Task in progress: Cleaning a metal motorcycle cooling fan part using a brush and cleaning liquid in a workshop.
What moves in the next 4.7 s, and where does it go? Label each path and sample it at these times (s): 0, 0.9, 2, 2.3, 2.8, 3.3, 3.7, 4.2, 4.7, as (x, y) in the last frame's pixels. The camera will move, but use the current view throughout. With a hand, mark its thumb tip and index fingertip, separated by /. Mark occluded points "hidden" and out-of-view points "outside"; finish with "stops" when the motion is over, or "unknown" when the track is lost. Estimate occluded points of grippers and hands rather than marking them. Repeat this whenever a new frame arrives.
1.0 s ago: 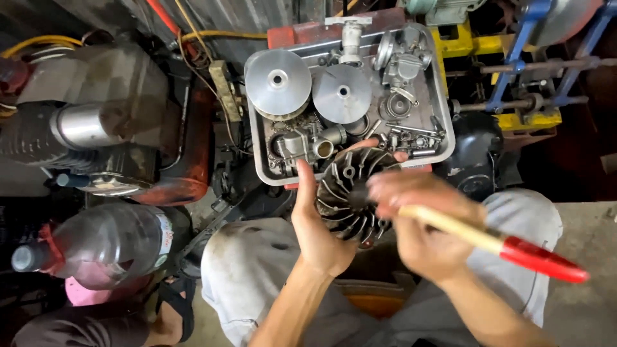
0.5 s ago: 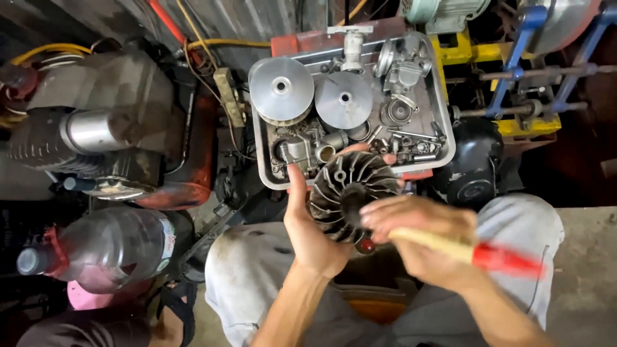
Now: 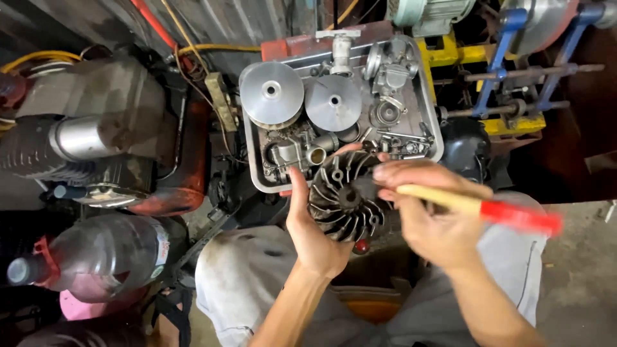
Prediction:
round finned metal fan disc: (349, 196) (343, 192) (350, 193) (344, 191) (324, 181) (322, 173) (338, 180) (346, 191) (334, 190)
paintbrush with red-tipped wooden handle: (455, 202) (436, 225) (447, 228) (442, 219) (439, 240) (418, 245) (488, 187) (441, 246) (427, 261)
left hand: (290, 168)/(357, 149) (284, 166)/(350, 144) (286, 162)/(354, 148) (282, 166)/(356, 145) (300, 179)/(299, 142) (281, 175)/(288, 140) (318, 163)/(313, 146) (315, 172)/(347, 178) (292, 171)/(367, 156)
right hand: (388, 189)/(386, 187) (380, 210)/(372, 223) (370, 210)/(370, 209) (377, 208)/(372, 218) (378, 213)/(375, 219) (365, 231)/(361, 226) (409, 190)/(424, 179) (361, 230)/(360, 230) (361, 243)/(352, 247)

